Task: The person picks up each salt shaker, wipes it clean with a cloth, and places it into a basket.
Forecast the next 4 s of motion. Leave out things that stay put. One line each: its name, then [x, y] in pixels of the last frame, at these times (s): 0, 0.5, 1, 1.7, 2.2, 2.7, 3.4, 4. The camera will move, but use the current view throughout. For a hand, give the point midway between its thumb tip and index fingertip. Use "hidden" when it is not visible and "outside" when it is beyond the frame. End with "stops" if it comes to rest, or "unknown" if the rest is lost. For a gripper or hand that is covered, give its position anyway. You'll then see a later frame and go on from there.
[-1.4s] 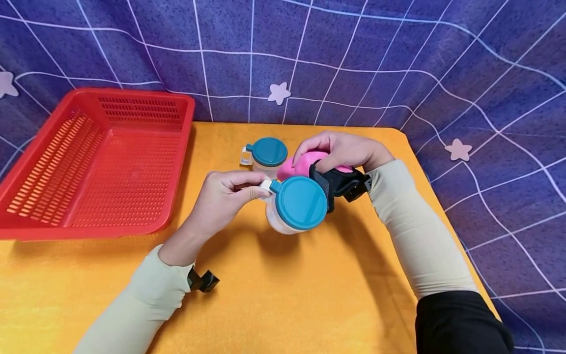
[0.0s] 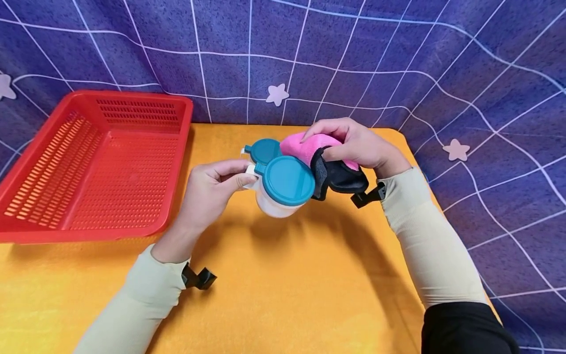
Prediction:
clear salt shaker with teal lid: [285, 187] [278, 172] [271, 162] [260, 158] [282, 183] [285, 174] [271, 164] [271, 169]
pink and black cloth: [324, 161] [327, 164] [320, 169] [279, 166] [281, 161] [301, 146] [298, 150] [283, 140]
left hand: [249, 171] [241, 159] [238, 151] [249, 154] [252, 161] [249, 159] [239, 151] [246, 151]
right hand: [307, 150] [312, 149] [305, 158] [275, 167] [269, 150] [284, 137] [292, 147] [269, 137]

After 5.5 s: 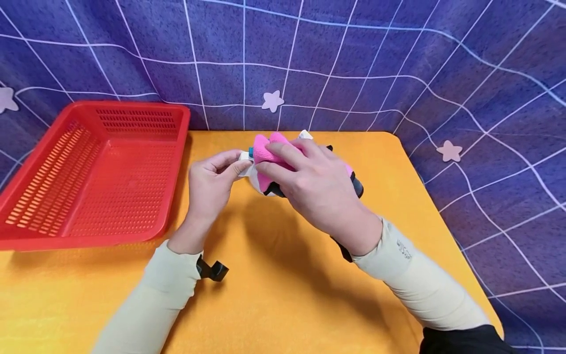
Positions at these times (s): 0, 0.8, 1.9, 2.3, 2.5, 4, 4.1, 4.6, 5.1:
clear salt shaker with teal lid: [253, 165] [264, 173] hidden [104, 111] [104, 107] [132, 127] [135, 129] [147, 135] [153, 140]
pink and black cloth: [276, 163] [309, 136] [309, 142] [310, 144] [311, 144] [314, 149] [315, 149] stops
left hand: [242, 157] [228, 161] [78, 109] [60, 103] [58, 98] [96, 116] [100, 119] [113, 126] [121, 131]
right hand: [265, 166] [304, 142] [308, 145] [310, 147] [310, 148] [312, 153] stops

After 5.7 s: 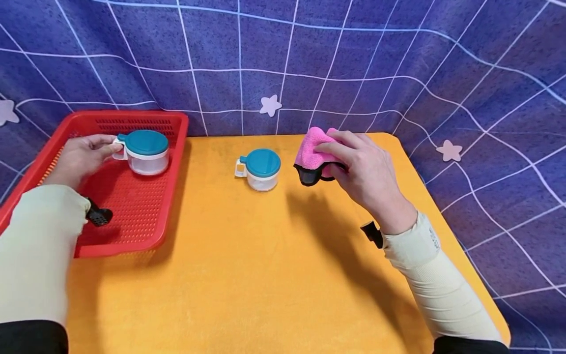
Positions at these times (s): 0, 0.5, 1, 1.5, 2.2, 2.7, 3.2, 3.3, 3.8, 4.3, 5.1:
pink and black cloth: [315, 155] [314, 156] [313, 156] [316, 157] [319, 157] [320, 158] [324, 159] [325, 159] [328, 160] [326, 161] [324, 163]
left hand: [118, 144] [107, 155] unknown
right hand: [313, 159] [311, 162] [311, 161] [314, 161] [317, 162] [318, 162] [322, 164] stops

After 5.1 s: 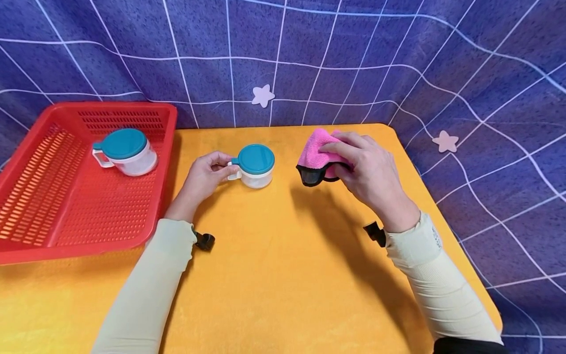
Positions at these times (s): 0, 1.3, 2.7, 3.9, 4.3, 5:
clear salt shaker with teal lid: [256, 165] [256, 164] [276, 173] [268, 161] [268, 158] [267, 154]
pink and black cloth: [318, 156] [320, 155] [319, 174] [306, 181] [299, 179] [291, 182]
left hand: [230, 165] [229, 160] [243, 167] [235, 157] stops
right hand: [317, 160] [322, 158] [303, 162] [296, 179] [287, 185] [282, 190]

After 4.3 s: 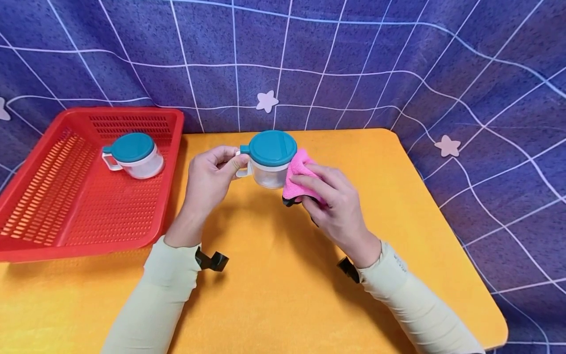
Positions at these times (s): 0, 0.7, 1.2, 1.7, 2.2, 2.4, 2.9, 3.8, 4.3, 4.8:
clear salt shaker with teal lid: [272, 159] [271, 156] [272, 161] [273, 169] [277, 192] [282, 207] [280, 203] [270, 164] [266, 156] [266, 153]
pink and black cloth: [302, 180] [294, 183] [307, 181] [316, 181] [318, 185] [316, 188] [316, 187] [312, 179] [300, 176] [293, 178]
left hand: [241, 156] [240, 156] [240, 160] [240, 166] [245, 183] [249, 190] [249, 188] [236, 159] [235, 151] [234, 149]
right hand: [291, 187] [286, 191] [299, 178] [306, 169] [299, 174] [295, 177] [299, 176] [302, 171] [292, 176] [287, 185]

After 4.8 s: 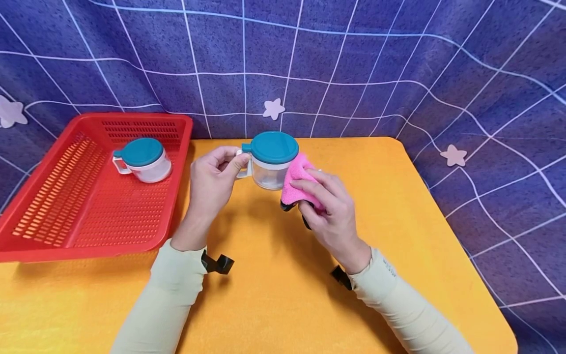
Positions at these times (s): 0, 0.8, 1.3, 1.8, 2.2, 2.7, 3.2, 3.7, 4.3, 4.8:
clear salt shaker with teal lid: [273, 159] [275, 155] [277, 151] [276, 153] [275, 152] [274, 152] [272, 144] [268, 144] [253, 140] [246, 137]
pink and black cloth: [300, 184] [301, 171] [283, 176] [271, 191] [269, 197] [266, 188] [273, 171] [278, 172] [286, 175] [292, 174]
left hand: [241, 155] [245, 154] [246, 154] [247, 153] [246, 153] [246, 153] [246, 155] [237, 148] [222, 140] [215, 137]
right hand: [294, 191] [293, 178] [269, 185] [257, 200] [255, 206] [257, 195] [273, 173] [286, 174] [305, 177] [307, 176]

